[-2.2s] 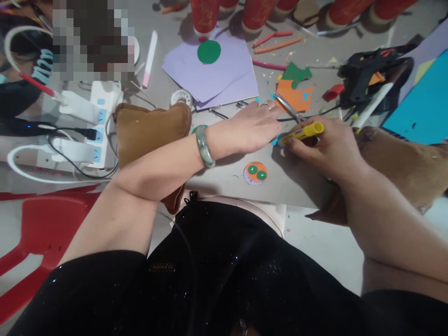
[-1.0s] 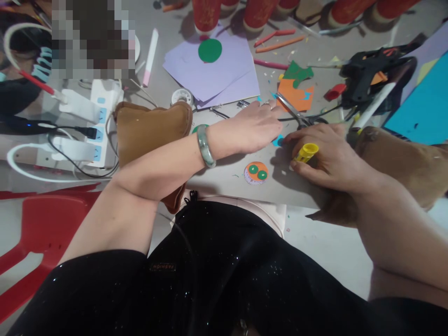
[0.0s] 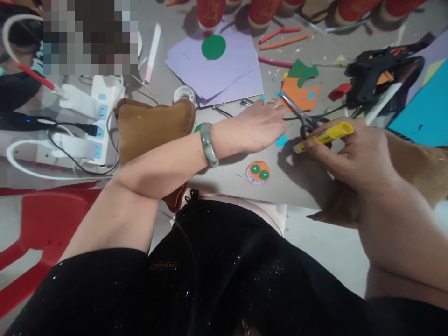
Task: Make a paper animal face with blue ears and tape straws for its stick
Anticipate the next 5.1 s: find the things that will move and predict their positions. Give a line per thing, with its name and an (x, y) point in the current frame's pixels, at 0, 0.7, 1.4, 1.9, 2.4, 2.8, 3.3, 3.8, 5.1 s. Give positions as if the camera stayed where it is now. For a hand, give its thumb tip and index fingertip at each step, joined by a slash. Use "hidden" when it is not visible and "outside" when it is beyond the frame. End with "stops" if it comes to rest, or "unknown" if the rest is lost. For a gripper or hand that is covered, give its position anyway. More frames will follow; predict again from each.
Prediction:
yellow glue stick: (325, 136) (305, 137) (423, 105) (392, 48) (357, 62) stops
blue paper ear: hidden hidden hidden (254, 140) (254, 140) (254, 140) (261, 142) hidden (302, 183)
left hand: (270, 131)/(265, 141) (267, 128)/(261, 141) (261, 133)/(269, 141) (251, 121)/(256, 121) (242, 133)/(245, 130) (244, 131)/(242, 131) (247, 142)/(259, 135) (257, 149)/(268, 139) (249, 160)/(247, 164)
right hand: (299, 142)/(305, 141) (283, 142)/(290, 142) (357, 116)/(361, 105) (335, 54)/(364, 48) (342, 69)/(362, 44) (256, 134)/(258, 135) (251, 145)/(266, 147) unknown

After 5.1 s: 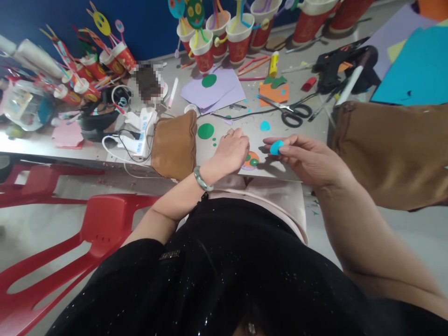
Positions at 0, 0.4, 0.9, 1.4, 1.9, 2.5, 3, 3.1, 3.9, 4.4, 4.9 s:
orange paper animal face: (251, 160) (257, 150) (262, 141) (258, 137) (270, 141) (268, 144) (267, 145) (266, 144) (263, 139) (250, 140) (246, 152)
blue paper ear: (277, 147) (272, 150) (266, 143) (270, 139) (270, 120) (265, 125) (264, 126) (264, 125) (260, 124) (243, 124) (239, 137)
left hand: (244, 147)/(245, 152) (247, 137)/(248, 141) (255, 127)/(256, 131) (254, 129)/(253, 132) (267, 132)/(260, 135) (266, 135)/(255, 139) (267, 135)/(253, 139) (267, 134)/(254, 137) (268, 131)/(254, 136) (247, 130)/(240, 135) (244, 142)/(239, 144)
right hand: (271, 148)/(282, 150) (270, 151)/(279, 152) (262, 144)/(272, 144) (267, 138)/(279, 138) (270, 119)/(276, 120) (266, 124)/(271, 125) (256, 135)/(271, 128) (255, 135)/(271, 127) (257, 132)/(266, 117) (281, 107)/(284, 103) (265, 126)/(266, 119)

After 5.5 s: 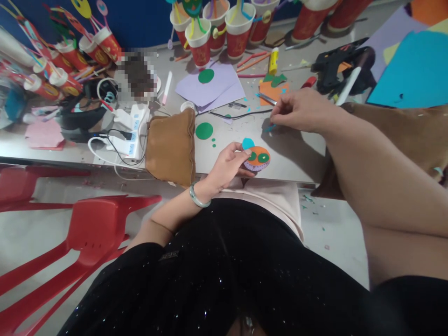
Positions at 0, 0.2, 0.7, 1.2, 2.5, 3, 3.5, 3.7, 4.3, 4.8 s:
blue paper ear: (271, 129) (271, 130) (269, 127) (275, 129) hidden (276, 142) (277, 142) stops
left hand: (253, 148)/(246, 151) (255, 147)/(248, 150) (256, 148)/(249, 146) (263, 149)/(251, 144) (265, 148)/(252, 152) (266, 149)/(250, 153) (265, 150)/(250, 154) (264, 150)/(250, 153) (266, 150)/(250, 153) (269, 151)/(252, 153)
right hand: (272, 120)/(271, 120) (273, 124)/(268, 122) (276, 126)/(270, 126) (271, 128)/(279, 129) unknown

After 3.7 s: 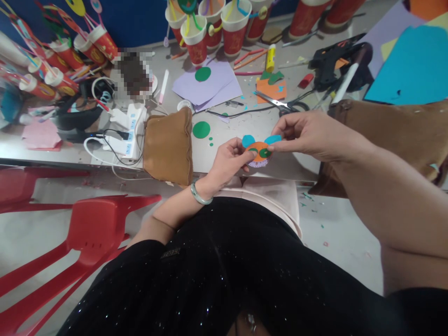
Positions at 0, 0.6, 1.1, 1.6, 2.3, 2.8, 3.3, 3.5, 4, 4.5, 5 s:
blue paper ear: (248, 141) (249, 141) (250, 142) (248, 140) (248, 136) (247, 134) (247, 133) (248, 133) (246, 136) (244, 134) (244, 132)
left hand: (260, 149)/(246, 152) (262, 149)/(247, 152) (265, 149)/(249, 151) (264, 147)/(247, 150) (258, 135)/(249, 149) (259, 135)/(248, 148) (260, 131)/(251, 144) stops
right hand: (259, 150)/(273, 141) (262, 147)/(268, 138) (258, 146)/(268, 145) (262, 140)/(270, 145) (258, 144)/(276, 150) (259, 142)/(276, 150) (260, 139)/(279, 152) (260, 139)/(278, 151) (256, 139)/(268, 147) (255, 142)/(269, 148) (257, 142)/(271, 149)

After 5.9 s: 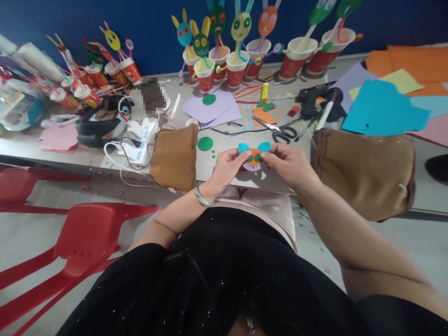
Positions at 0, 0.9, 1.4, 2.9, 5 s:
orange paper animal face: (253, 160) (255, 160) (253, 160) (253, 136) (252, 147)
blue paper ear: (243, 147) (246, 147) (244, 147) (246, 125) (243, 141)
blue paper ear: (264, 147) (267, 148) (265, 148) (264, 125) (258, 139)
left hand: (256, 147)/(251, 158) (255, 148)/(246, 162) (255, 147)/(247, 159) (261, 176)/(260, 169) (239, 121)/(241, 116)
right hand: (253, 153)/(265, 160) (253, 150)/(264, 158) (253, 152)/(265, 161) (259, 131)/(262, 138) unknown

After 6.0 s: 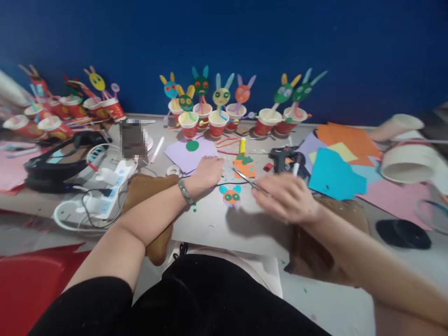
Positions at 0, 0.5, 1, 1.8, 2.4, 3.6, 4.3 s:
left hand: (219, 168)/(220, 168) (220, 167)/(218, 167) (219, 167)/(219, 167) (220, 166)/(219, 167) (220, 166)/(220, 167) (220, 170)/(224, 166) (229, 161)/(228, 161)

